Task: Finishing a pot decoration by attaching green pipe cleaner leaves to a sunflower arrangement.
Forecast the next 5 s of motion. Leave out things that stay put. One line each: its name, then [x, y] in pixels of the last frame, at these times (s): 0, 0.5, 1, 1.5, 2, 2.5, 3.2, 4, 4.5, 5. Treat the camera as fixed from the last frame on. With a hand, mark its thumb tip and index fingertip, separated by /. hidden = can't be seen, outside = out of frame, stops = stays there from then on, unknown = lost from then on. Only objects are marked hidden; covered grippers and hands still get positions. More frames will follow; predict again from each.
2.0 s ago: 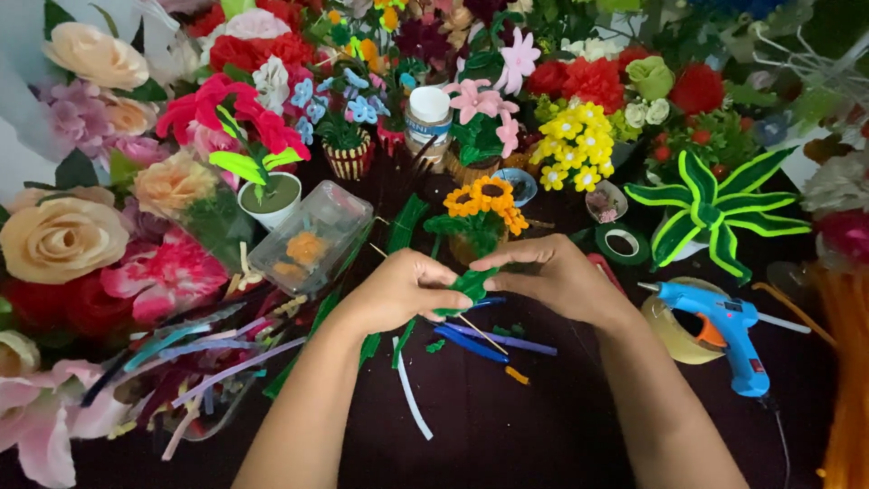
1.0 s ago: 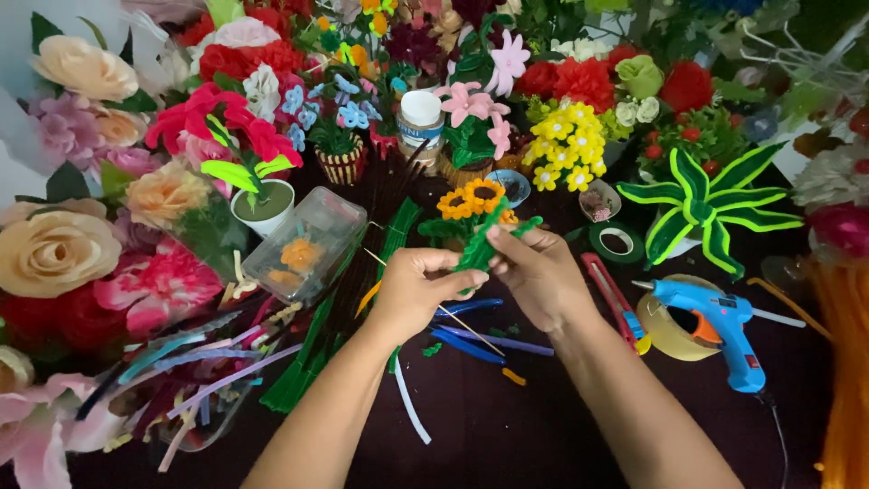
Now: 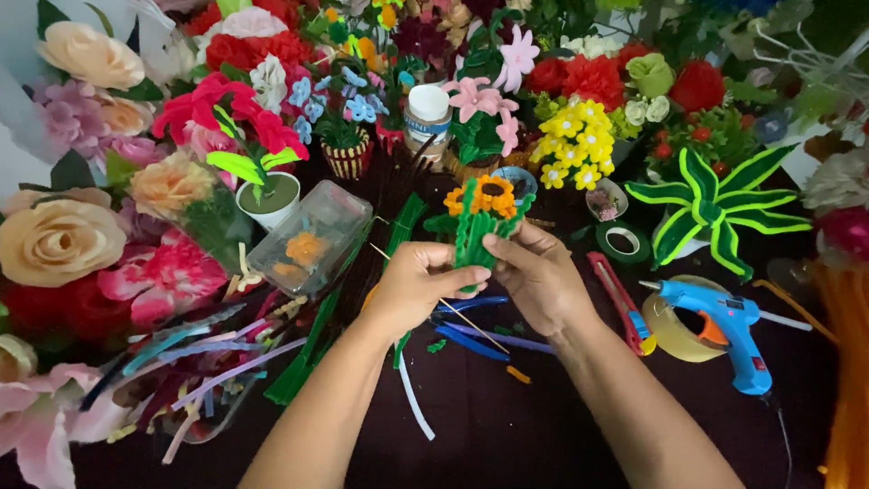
green pipe cleaner leaf: [475, 244] [478, 258] [461, 250] [459, 260] [466, 255] [452, 279] [469, 235] [475, 226] [475, 228] [462, 244]
left hand: [485, 275]/[485, 264] [489, 288]/[488, 276] [472, 260]/[481, 260] [452, 243]/[478, 240] [462, 255]/[477, 242] [459, 277]/[472, 286] [445, 242]/[446, 227] [447, 233]/[452, 233] [452, 232]/[455, 212] [440, 227]/[448, 215]
right hand: [474, 236]/[477, 236] [482, 234]/[489, 238] [487, 241]/[490, 225] [472, 257]/[474, 235] [472, 253]/[477, 218] [473, 272]/[461, 241] [493, 227]/[501, 212] [508, 220]/[511, 211] [502, 225]/[509, 212] [493, 234]/[498, 219]

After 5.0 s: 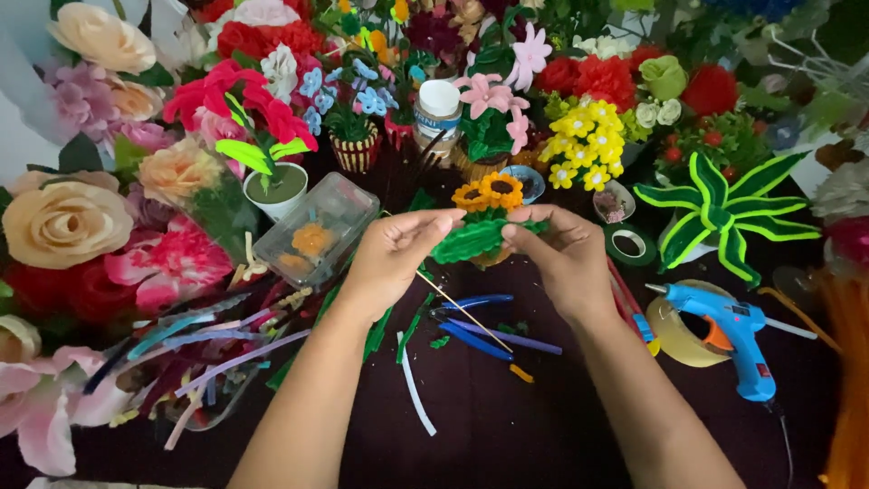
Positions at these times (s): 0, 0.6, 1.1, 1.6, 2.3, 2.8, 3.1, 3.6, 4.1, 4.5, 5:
green pipe cleaner leaf: [471, 240] [469, 256] [462, 266] [447, 295] [457, 277] [452, 293] [446, 301] [450, 286] [457, 268] [454, 280] [458, 263]
left hand: [450, 223]/[459, 210] [464, 250]/[475, 235] [472, 251]/[479, 247] [474, 271]/[486, 273] [459, 263]/[473, 263] [479, 276]/[482, 264] [468, 284]/[471, 276] [476, 271]/[475, 260] [473, 266]/[478, 258] [476, 268]/[480, 260] [472, 255]/[476, 247]
right hand: [502, 231]/[508, 217] [485, 244]/[487, 228] [480, 257]/[476, 234] [477, 275]/[470, 260] [490, 257]/[486, 249] [478, 267]/[473, 258] [478, 271]/[471, 265] [470, 260]/[466, 241] [474, 255]/[472, 235] [472, 251]/[469, 238] [473, 238]/[471, 218]

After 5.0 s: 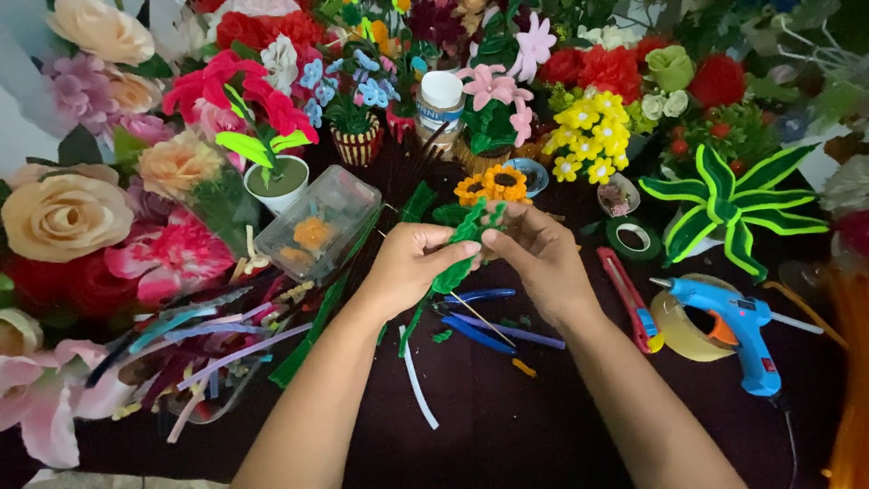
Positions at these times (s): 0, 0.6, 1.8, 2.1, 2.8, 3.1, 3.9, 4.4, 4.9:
green pipe cleaner leaf: [459, 258] [461, 275] [462, 269] [460, 277] [449, 311] [467, 255] [463, 266] [470, 259] [474, 245]
left hand: [474, 250]/[478, 242] [481, 267]/[484, 261] [467, 262]/[469, 251] [467, 272]/[467, 277] [476, 301]/[467, 321] [459, 241]/[475, 240] [472, 250]/[488, 234] [461, 252]/[467, 277] [467, 253]/[458, 282]
right hand: [475, 233]/[473, 212] [477, 246]/[476, 229] [480, 246]/[483, 219] [477, 252]/[480, 223] [470, 283]/[456, 264] [492, 240]/[490, 223] [480, 241]/[480, 227] [474, 242]/[473, 234] [485, 236]/[479, 216]

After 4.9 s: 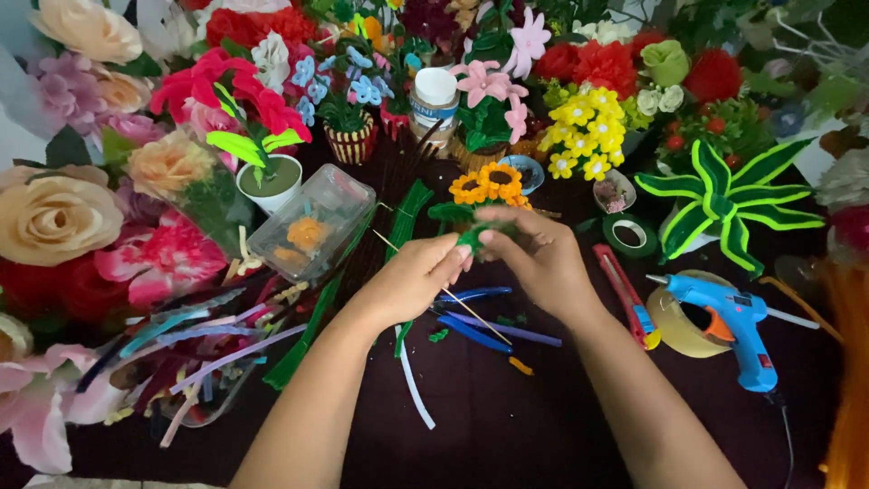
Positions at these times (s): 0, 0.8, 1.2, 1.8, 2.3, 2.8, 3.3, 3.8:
green pipe cleaner leaf: [470, 243] [464, 257] [476, 280] [506, 269] [478, 219] [498, 258] [517, 296] [502, 247]
left hand: [463, 252]/[454, 281] [458, 267]/[444, 295] [465, 285]/[461, 307] [475, 284]/[479, 299] [464, 233]/[468, 256] [454, 264]/[457, 275] [492, 290]/[475, 311] [480, 255]/[477, 274]
right hand: [480, 234]/[475, 214] [471, 254]/[467, 249] [487, 268]/[472, 260] [506, 255]/[504, 247] [478, 244]/[477, 237] [485, 249]/[474, 247] [511, 284]/[507, 293] [508, 249]/[495, 242]

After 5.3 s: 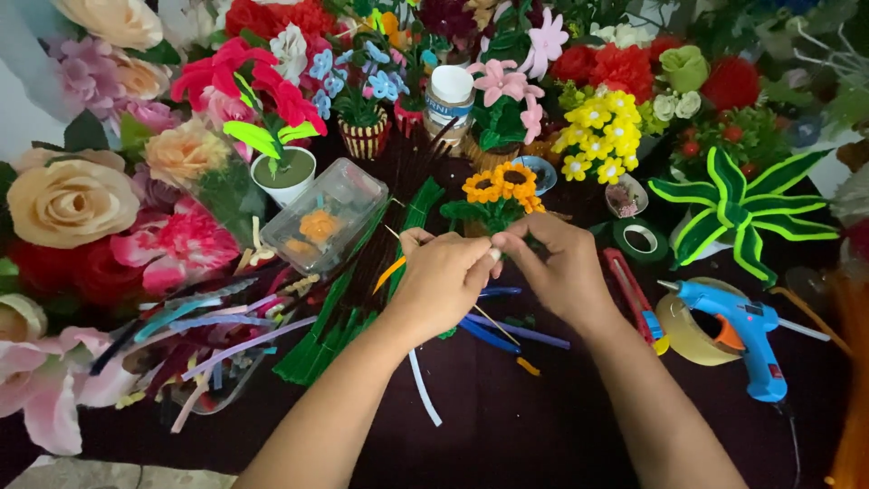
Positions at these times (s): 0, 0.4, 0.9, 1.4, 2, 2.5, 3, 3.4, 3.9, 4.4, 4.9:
green pipe cleaner leaf: [497, 254] [492, 245] [483, 236] [486, 253] [487, 248] [485, 255] [468, 222] [461, 210] [473, 200] [513, 221] [512, 240]
left hand: [494, 257]/[483, 283] [484, 252]/[482, 286] [475, 240]/[478, 271] [480, 257]/[472, 286] [473, 255]/[465, 276] [469, 261]/[457, 284] [455, 223]/[462, 197] [452, 206]/[457, 217] [484, 226]/[481, 226] [504, 256]/[490, 243] [500, 265]/[487, 251]
right hand: [498, 237]/[498, 243] [498, 247]/[498, 239] [501, 238]/[497, 225] [491, 251]/[490, 249] [491, 255]/[491, 240] [491, 254]/[486, 245] [506, 235]/[501, 221] [485, 241]/[490, 232] [487, 234]/[484, 233] [521, 214]/[515, 223] [538, 212]/[516, 223]

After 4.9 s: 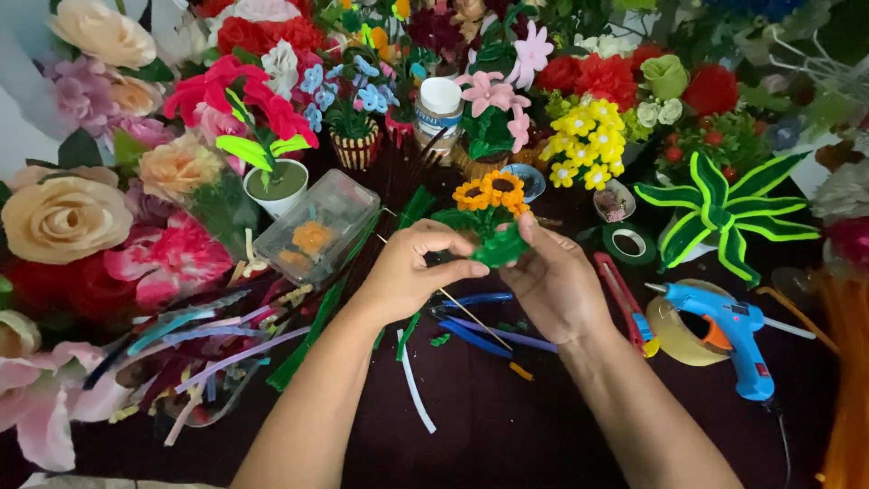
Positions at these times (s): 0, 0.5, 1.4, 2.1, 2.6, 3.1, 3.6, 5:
green pipe cleaner leaf: [500, 246] [483, 233] [480, 243] [492, 247] [493, 250] [495, 255] [496, 242] [498, 253]
left hand: [488, 270]/[476, 257] [463, 242]/[466, 239] [458, 252]/[461, 243] [472, 264]/[466, 248] [479, 271]/[468, 251] [483, 279]/[477, 264] [480, 269]/[477, 250] [482, 281]/[470, 274]
right hand: [524, 217]/[503, 229] [520, 233]/[506, 201] [510, 243]/[502, 224] [515, 222]/[496, 238] [514, 227]/[499, 238] [510, 224]/[492, 238] [532, 205]/[502, 215] [519, 218]/[504, 238]

